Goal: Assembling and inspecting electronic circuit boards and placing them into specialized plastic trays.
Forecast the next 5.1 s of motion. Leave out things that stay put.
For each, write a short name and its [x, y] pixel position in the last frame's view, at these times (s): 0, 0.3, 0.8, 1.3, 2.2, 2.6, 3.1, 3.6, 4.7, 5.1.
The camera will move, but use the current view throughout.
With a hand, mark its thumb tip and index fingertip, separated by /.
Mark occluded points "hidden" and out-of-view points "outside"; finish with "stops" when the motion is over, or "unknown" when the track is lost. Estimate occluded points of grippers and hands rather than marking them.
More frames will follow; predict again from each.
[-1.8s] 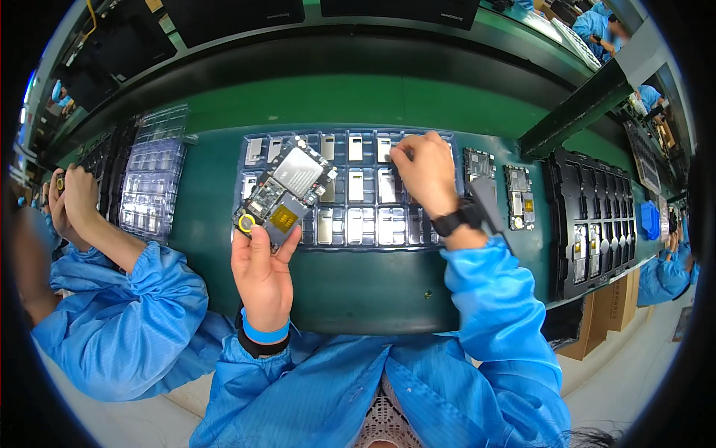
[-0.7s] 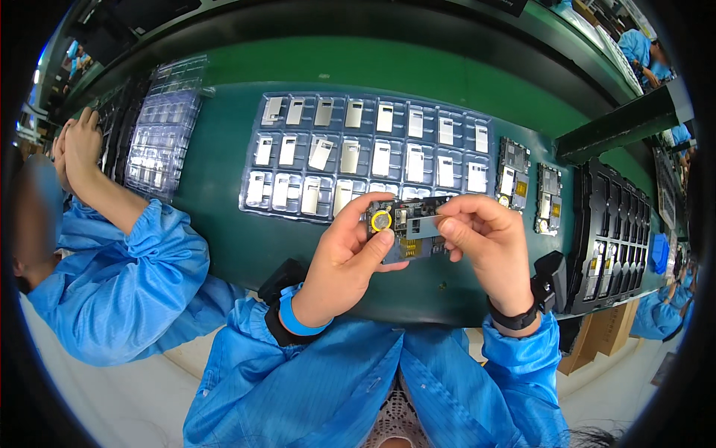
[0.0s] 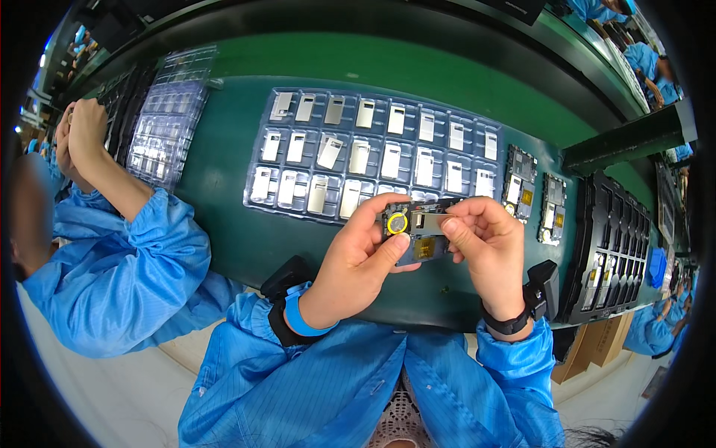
right hand: [445, 222]/[449, 214] [445, 220]/[449, 215] [445, 221]/[449, 216] [447, 220]/[448, 214] [443, 223]/[455, 216] [439, 228]/[459, 222] [437, 233]/[461, 225] [437, 226]/[464, 200] [434, 219]/[446, 212] [436, 222]/[450, 214]

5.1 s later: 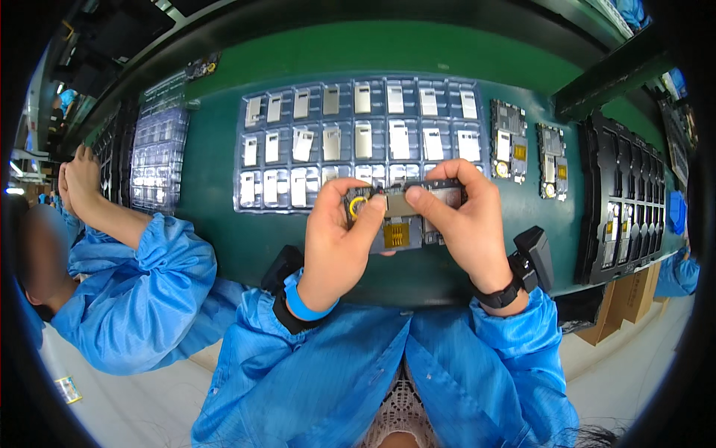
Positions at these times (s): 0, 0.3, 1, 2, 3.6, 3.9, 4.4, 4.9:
circuit board with yellow ring: [405, 215] [407, 221] [415, 216] [639, 237] hidden [637, 227] stops
small silver metal shield cover: [398, 205] [401, 213] [413, 207] [648, 231] hidden hidden hidden hidden
circuit board with yellow ring: [201, 67] [201, 67] [201, 67] [201, 67] [201, 67] [201, 67] [194, 42] [262, 157]
left hand: [378, 199]/[371, 188] [382, 215]/[369, 197] [395, 214]/[385, 189] [405, 198]/[397, 164] [332, 185]/[320, 165] [340, 193]/[326, 175] [335, 193]/[323, 176] [278, 198]/[290, 175]
right hand: [414, 196]/[431, 185] [420, 209]/[434, 192] [435, 208]/[446, 187] [647, 257]/[649, 253] [522, 99]/[525, 55] [276, 48]/[281, 31] [274, 41]/[275, 33] [321, 204]/[329, 194]

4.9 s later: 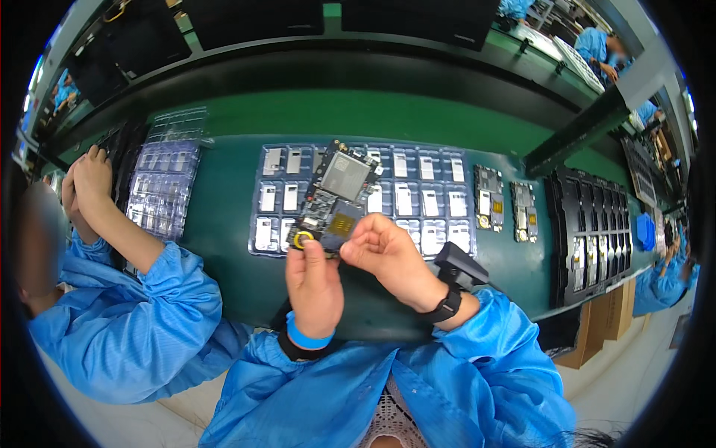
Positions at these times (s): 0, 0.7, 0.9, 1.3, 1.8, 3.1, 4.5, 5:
circuit board with yellow ring: [335, 199] [321, 204] [318, 202] [368, 227] [422, 251] [414, 252] stops
small silver metal shield cover: hidden [373, 193] [368, 194] [465, 192] [428, 253] [414, 249] stops
left hand: [309, 241]/[319, 221] [287, 237]/[295, 219] [285, 234]/[294, 218] [330, 238]/[338, 220] [390, 257]/[391, 237] stops
right hand: [346, 248]/[352, 240] [370, 203]/[386, 199] [369, 202]/[381, 193] [466, 195]/[464, 186] [444, 246]/[443, 238] [428, 244]/[428, 238] stops

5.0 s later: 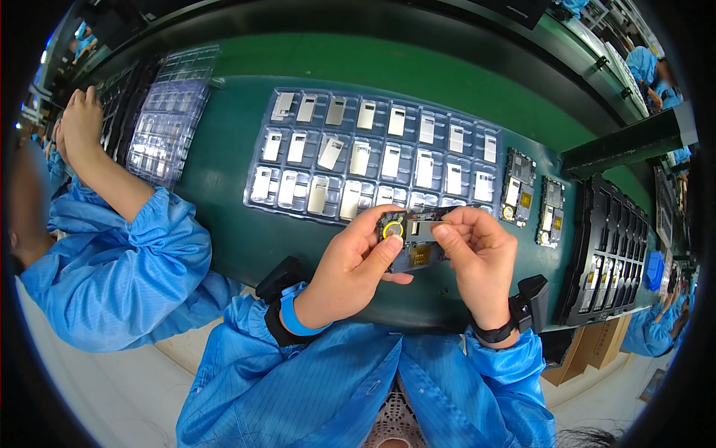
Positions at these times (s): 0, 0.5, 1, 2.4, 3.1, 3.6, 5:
circuit board with yellow ring: [423, 237] [416, 229] [351, 195] [313, 177] [317, 179] [318, 181] [309, 179]
small silver metal shield cover: [423, 231] [416, 222] [352, 189] [314, 171] [321, 170] [321, 173] [304, 170]
left hand: [399, 238]/[405, 211] [389, 232]/[393, 201] [318, 201]/[330, 176] [282, 182]/[294, 161] [287, 180]/[300, 161] [297, 184]/[300, 162] [297, 177]/[296, 159]
right hand: [439, 229]/[443, 222] [431, 217]/[437, 211] [365, 179]/[374, 171] [324, 161]/[334, 154] [331, 161]/[337, 158] [330, 164]/[340, 157] [338, 159]/[308, 161]

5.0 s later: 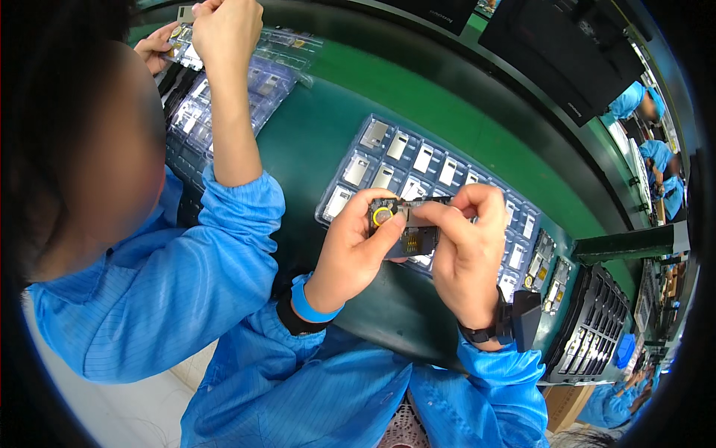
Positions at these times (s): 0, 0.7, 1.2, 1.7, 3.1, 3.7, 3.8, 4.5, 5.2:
circuit board with yellow ring: [415, 225] [418, 215] [423, 230] [424, 232] [426, 233] [416, 222] [419, 220] [421, 227] [443, 243]
small silver metal shield cover: [412, 216] [413, 207] [418, 223] [418, 226] [423, 228] [417, 219] [419, 217] [419, 222] [437, 237]
left hand: [402, 219]/[399, 200] [394, 207]/[394, 195] [400, 223]/[397, 204] [405, 228]/[402, 208] [405, 228]/[401, 213] [398, 223]/[395, 207] [402, 224]/[397, 208] [402, 227]/[398, 209] [423, 238]/[419, 219]
right hand: [448, 219]/[425, 212] [425, 248]/[410, 226] [437, 221]/[456, 188] [439, 223]/[454, 201] [440, 225]/[455, 204] [437, 241]/[424, 226] [438, 243]/[418, 228] [449, 239]/[431, 222] [454, 237]/[472, 216]

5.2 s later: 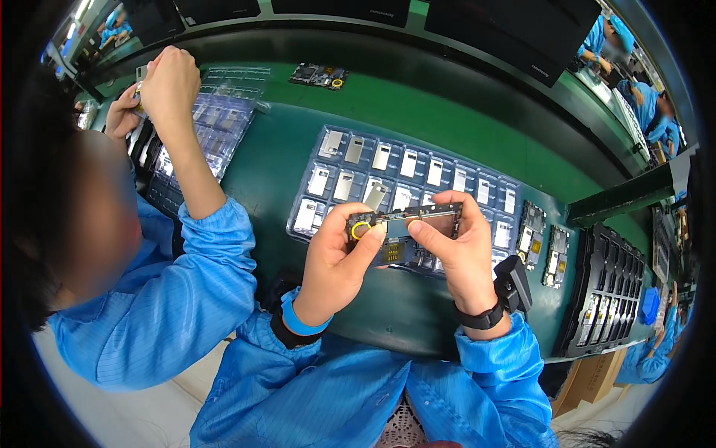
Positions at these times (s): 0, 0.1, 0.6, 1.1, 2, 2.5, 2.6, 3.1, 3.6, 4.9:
circuit board with yellow ring: [404, 233] [409, 235] [422, 216] [436, 240] [480, 273] [497, 285] [500, 289] [613, 328] [611, 316] [633, 304]
small silver metal shield cover: [397, 227] [404, 231] [422, 213] [435, 239] [488, 266] [509, 280] [514, 285] [620, 325] [616, 313] hidden
left hand: [380, 231]/[375, 213] [389, 233]/[384, 216] [408, 225]/[400, 207] [419, 241]/[414, 224] [480, 263]/[475, 249] [502, 271]/[496, 263] [504, 274]/[500, 264] [488, 267]/[480, 239] [422, 232]/[415, 212] [394, 240]/[391, 228]
right hand: [414, 224]/[432, 200] [420, 227]/[439, 206] [435, 240]/[441, 212] [451, 236]/[476, 202] [496, 271]/[514, 259] [519, 287]/[533, 276] [524, 292]/[535, 281] [616, 341]/[616, 341] [616, 324]/[618, 327] [451, 115]/[462, 103]

